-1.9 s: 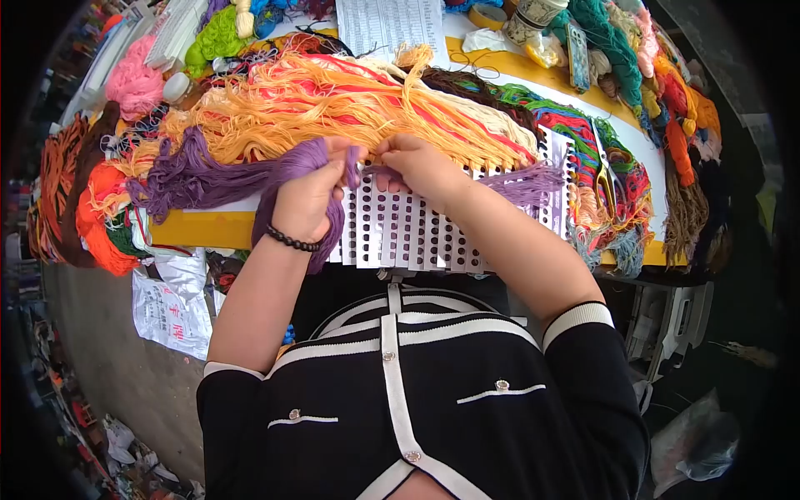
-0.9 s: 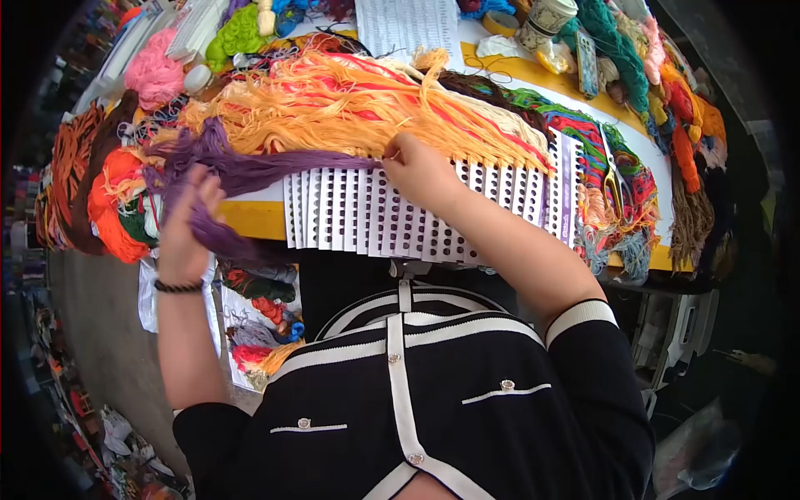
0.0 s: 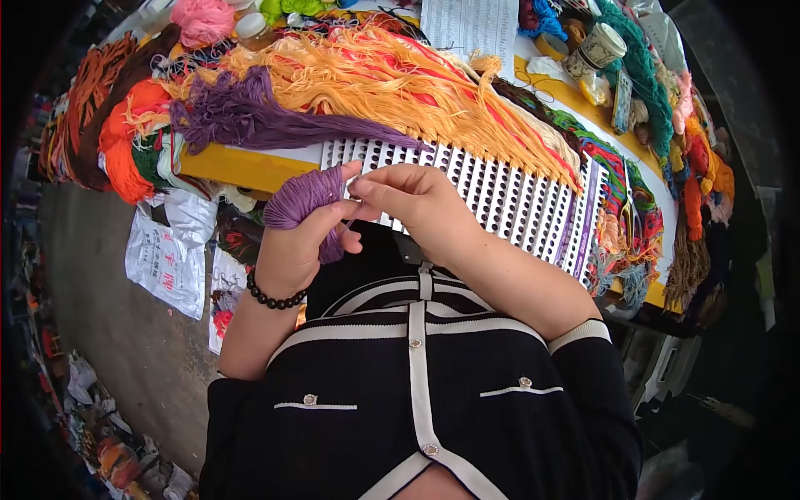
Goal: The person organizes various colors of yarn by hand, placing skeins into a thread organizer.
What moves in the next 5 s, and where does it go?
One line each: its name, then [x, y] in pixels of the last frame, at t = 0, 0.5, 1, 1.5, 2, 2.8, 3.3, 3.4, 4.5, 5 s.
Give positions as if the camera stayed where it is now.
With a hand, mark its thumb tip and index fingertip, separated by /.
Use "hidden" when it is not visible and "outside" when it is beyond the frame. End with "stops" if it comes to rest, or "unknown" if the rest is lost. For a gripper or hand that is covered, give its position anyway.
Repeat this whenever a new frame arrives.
purple yarn skein: [304, 200] [313, 203] [310, 202] [299, 199] [326, 202] [308, 199] [331, 199] [333, 199] [325, 198] [324, 201]
left hand: [343, 206]/[354, 174] [348, 206]/[359, 175] [350, 191]/[362, 185] [326, 179]/[338, 167] [369, 208]/[374, 169] [342, 184]/[357, 171] [367, 205]/[375, 167] [370, 207]/[381, 170] [357, 212]/[371, 170] [358, 209]/[374, 176]
right hand: [364, 193]/[356, 191] [375, 196]/[364, 196] [375, 201]/[362, 196] [397, 164]/[383, 168] [370, 200]/[362, 200] [392, 172]/[384, 173] [371, 193]/[369, 199] [372, 192]/[372, 201] [378, 191]/[373, 197] [370, 198]/[370, 203]

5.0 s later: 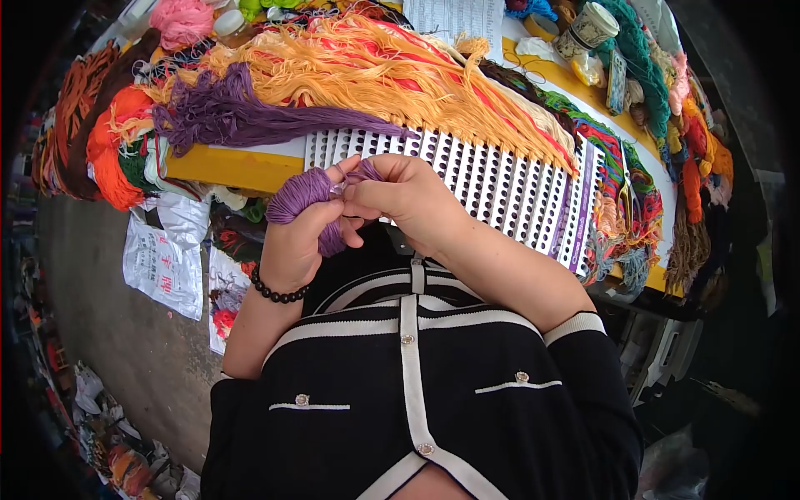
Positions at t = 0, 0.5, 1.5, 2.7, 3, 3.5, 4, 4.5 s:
purple yarn skein: [302, 196] [309, 198] [237, 223] [260, 200] [226, 208] [211, 242] [378, 143] [376, 127]
small bunch of purple strands: hidden hidden [511, 178] [499, 182] [516, 187] [606, 208] [563, 188] [558, 187]
left hand: [338, 203]/[354, 167] [346, 205]/[359, 167] [137, 199]/[142, 186] [213, 156]/[215, 176] [143, 187]/[149, 198] [171, 176]/[185, 181] [420, 125]/[416, 125] [431, 140]/[428, 131]
right hand: [350, 190]/[350, 196] [350, 196]/[350, 200] [684, 152]/[684, 161] [655, 173]/[654, 179] [672, 183]/[670, 189] [722, 175]/[720, 165] [442, 145]/[443, 159] [433, 135]/[443, 153]

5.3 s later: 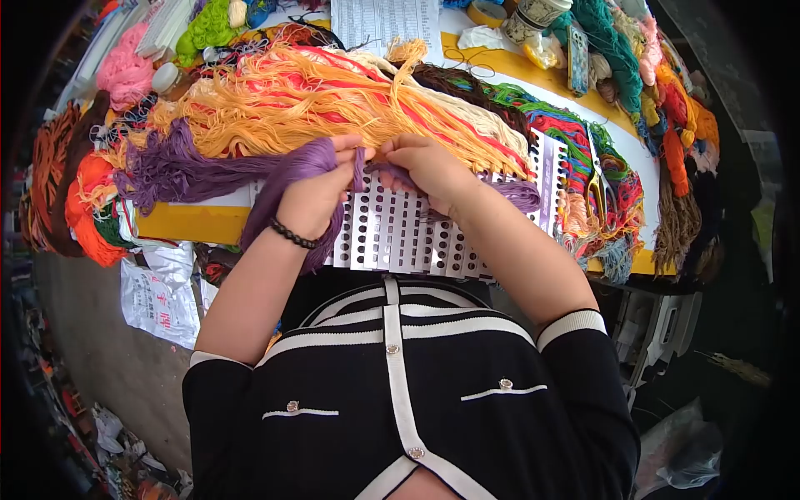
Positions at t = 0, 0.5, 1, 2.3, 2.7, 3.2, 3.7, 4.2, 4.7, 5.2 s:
purple yarn skein: [304, 165] [248, 195] [201, 235] [243, 271] [240, 272] [234, 269] [248, 272] [240, 264] [250, 268] [249, 266]
small bunch of purple strands: [488, 191] [332, 166] [274, 164] hidden hidden hidden hidden hidden hidden hidden
left hand: [361, 158]/[363, 143] [248, 139]/[259, 131] [187, 191]/[204, 176] [283, 272]/[275, 222] [272, 276]/[282, 230] [258, 270]/[265, 232] [287, 271]/[288, 226] [268, 268]/[281, 225] [282, 265]/[286, 222] [284, 263]/[285, 222]
right hand: [385, 157]/[377, 160] [385, 167]/[375, 163] [362, 180]/[364, 173] [277, 262]/[275, 265] [280, 262]/[277, 264] [294, 226]/[285, 238] [280, 261]/[281, 267] [292, 244]/[293, 261] [286, 268]/[285, 270] [281, 254]/[285, 263]

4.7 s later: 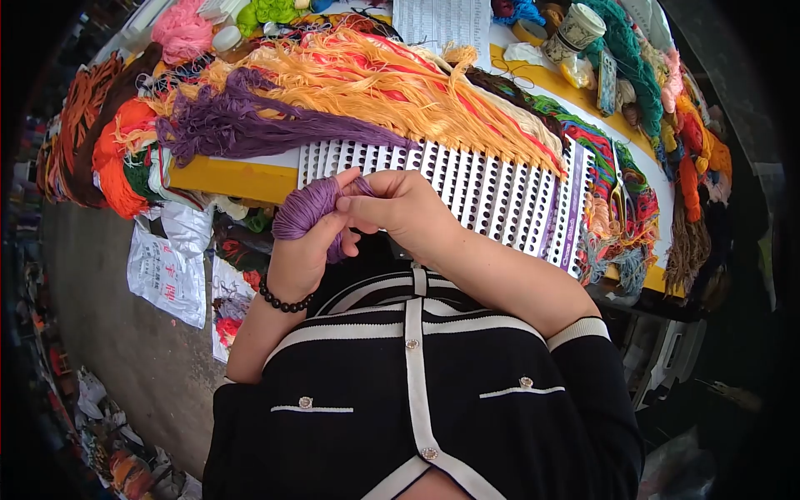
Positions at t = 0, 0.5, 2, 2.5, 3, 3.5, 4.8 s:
purple yarn skein: [308, 207] [306, 207] [238, 230] [208, 252] [359, 140] [373, 137] [327, 148]
small bunch of purple strands: hidden hidden [482, 190] [612, 232] [569, 200] [563, 199] [403, 140]
left hand: [341, 210]/[350, 173] [341, 211]/[348, 173] [139, 209]/[138, 208] [137, 209]/[143, 198] [420, 138]/[424, 141] [432, 149]/[429, 144] [342, 98]/[354, 99]
right hand: [348, 210]/[345, 213] [346, 195]/[348, 206] [673, 146]/[667, 145] [725, 182]/[724, 177] [438, 155]/[436, 167] [439, 148]/[441, 164] [451, 152]/[442, 152]

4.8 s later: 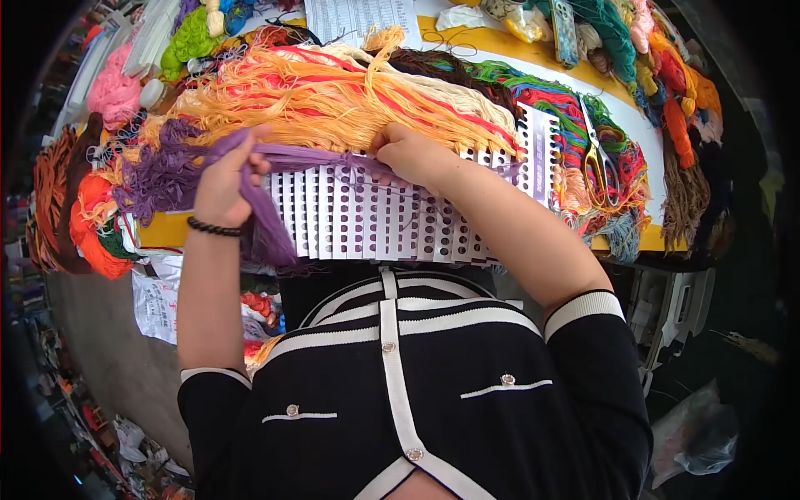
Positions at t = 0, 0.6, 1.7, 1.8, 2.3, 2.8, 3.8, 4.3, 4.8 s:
purple yarn skein: [250, 190] [208, 234] [238, 272] [237, 270] [241, 265] [246, 258] [243, 257] stops
small bunch of purple strands: [325, 157] [259, 162] hidden hidden hidden hidden hidden hidden hidden
left hand: [250, 136]/[265, 131] [210, 211]/[226, 197] [275, 272]/[279, 228] [271, 268]/[278, 228] [277, 267]/[286, 231] [281, 263]/[283, 215] [278, 256]/[279, 213] [268, 255]/[280, 220] [267, 243]/[282, 226]
right hand: [382, 155]/[373, 156] [349, 174]/[352, 170] [274, 266]/[265, 268] [274, 262]/[266, 260] [279, 254]/[270, 251] [277, 254]/[277, 259] [272, 248]/[280, 257] [279, 246]/[271, 239] [281, 249]/[273, 244]

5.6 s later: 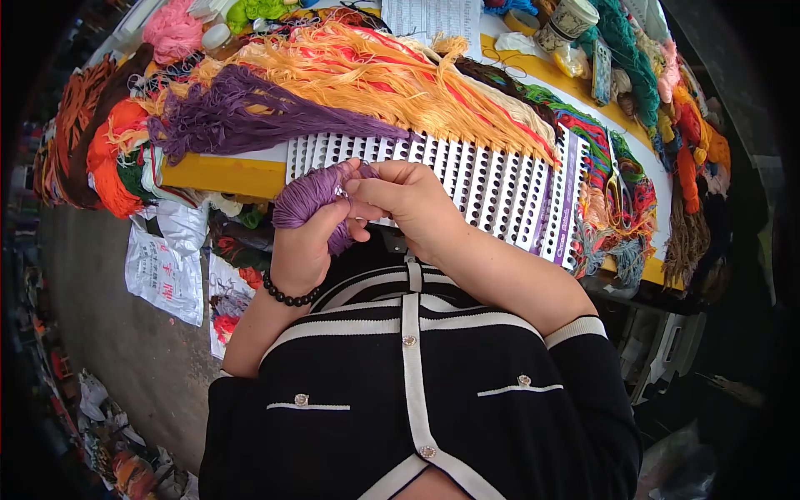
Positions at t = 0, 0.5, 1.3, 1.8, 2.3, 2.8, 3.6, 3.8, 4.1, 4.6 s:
purple yarn skein: [308, 195] [289, 209] [267, 206] [337, 117] [301, 123] [375, 124] [372, 127] [358, 118] [365, 119] [364, 118]
small bunch of purple strands: hidden [370, 168] [522, 178] [568, 185] [565, 186] stops
left hand: [342, 202]/[357, 169] [268, 194]/[276, 165] [243, 141]/[268, 137] [382, 123]/[373, 120] [326, 86]/[329, 89] [420, 130]/[420, 134] [421, 143]/[417, 138] [401, 132]/[396, 128] [413, 135]/[403, 131] [410, 123]/[410, 119]
right hand: [353, 190]/[356, 198] [414, 133]/[413, 131] [595, 136]/[591, 130] [445, 150]/[446, 154] [446, 151]/[446, 154] [441, 145]/[442, 161] [444, 133]/[443, 151] [446, 136]/[442, 147] [447, 142]/[442, 148] [449, 146]/[444, 149]

